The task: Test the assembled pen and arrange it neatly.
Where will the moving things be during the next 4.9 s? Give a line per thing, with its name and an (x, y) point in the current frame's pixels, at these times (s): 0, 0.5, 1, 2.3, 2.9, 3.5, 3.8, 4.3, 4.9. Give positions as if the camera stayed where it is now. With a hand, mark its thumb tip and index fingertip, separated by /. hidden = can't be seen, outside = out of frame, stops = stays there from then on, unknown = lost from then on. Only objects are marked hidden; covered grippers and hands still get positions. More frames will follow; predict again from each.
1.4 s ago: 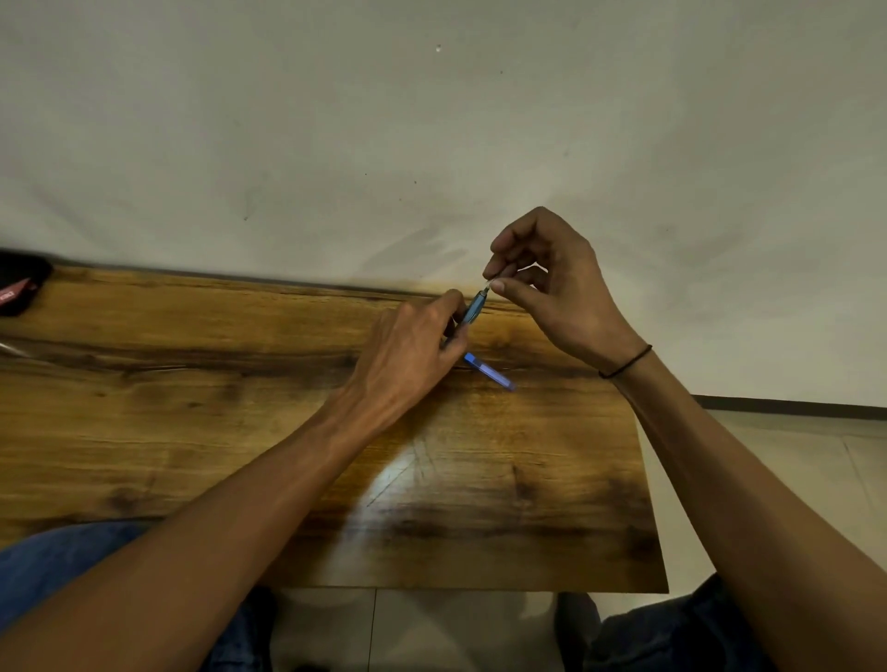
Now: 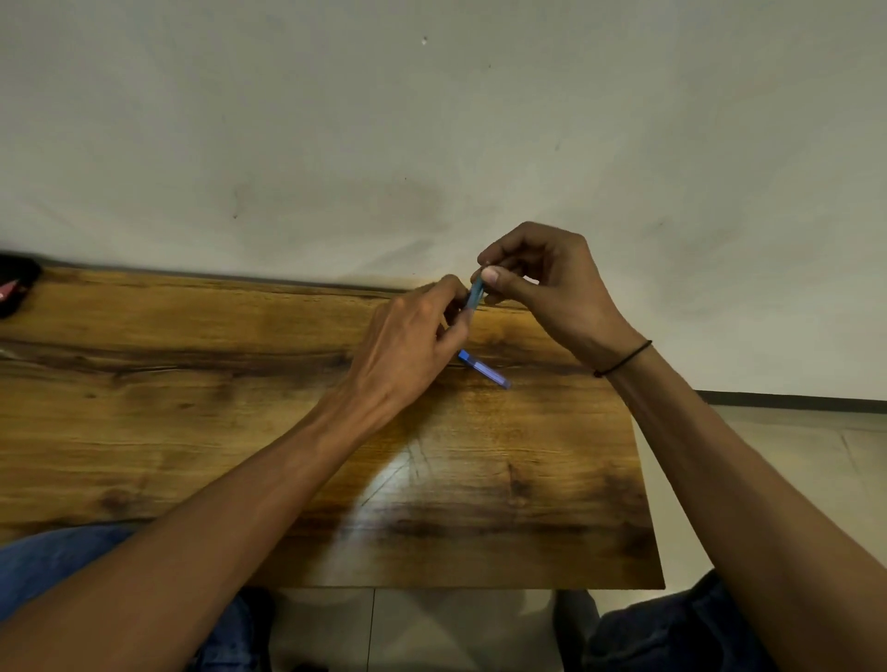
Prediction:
blue click pen: (470, 303) (512, 256) (551, 266) (570, 249) (572, 247) (595, 244) (604, 243) (616, 237) (611, 240)
left hand: (468, 305)/(463, 299) (429, 259)/(439, 270) (429, 259)/(442, 274) (433, 251)/(448, 266) (433, 251)/(448, 267) (432, 247)/(447, 264) (429, 246)/(446, 263) (431, 250)/(447, 266) (439, 243)/(455, 261)
right hand: (488, 272)/(490, 265) (521, 213)/(500, 232) (578, 189)/(569, 252) (617, 168)/(607, 226) (617, 171)/(606, 226) (653, 185)/(635, 232) (664, 197)/(644, 228) (675, 200)/(656, 223) (667, 201)/(650, 224)

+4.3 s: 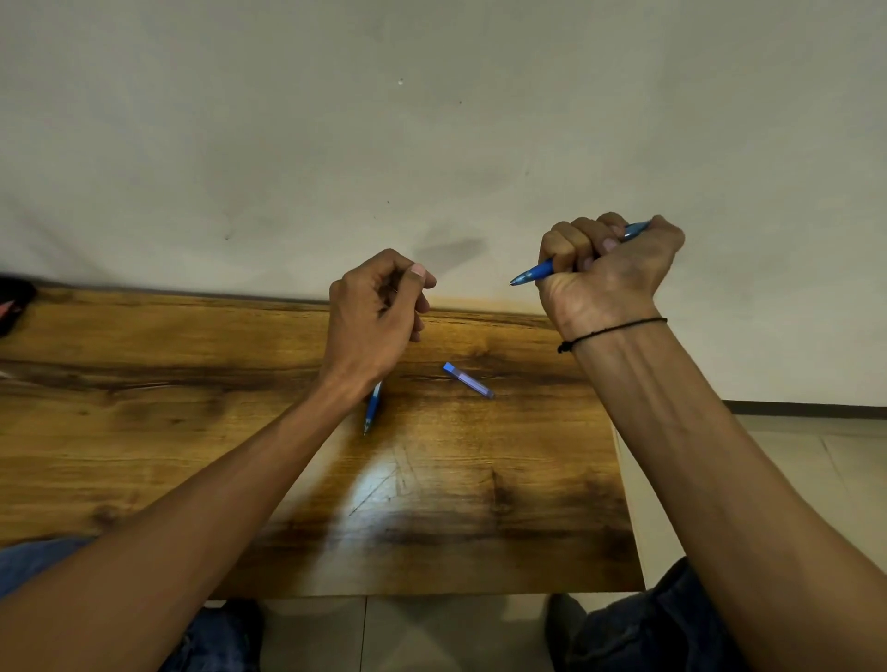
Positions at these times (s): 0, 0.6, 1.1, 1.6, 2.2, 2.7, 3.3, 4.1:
blue click pen: (581, 254) (577, 257) (590, 250) (584, 245) (582, 243) (557, 243) (462, 328) (427, 375)
left hand: (411, 267)/(427, 282) (419, 261)/(434, 278) (428, 264)/(441, 278) (424, 262)/(439, 275) (425, 261)/(439, 277) (415, 261)/(431, 276) (431, 298)/(435, 311) (427, 362)/(427, 370)
right hand: (633, 219)/(614, 241) (627, 220)/(609, 243) (639, 227)/(625, 240) (637, 222)/(622, 235) (640, 214)/(617, 226) (610, 212)/(577, 206) (463, 285)/(462, 305) (424, 353)/(439, 352)

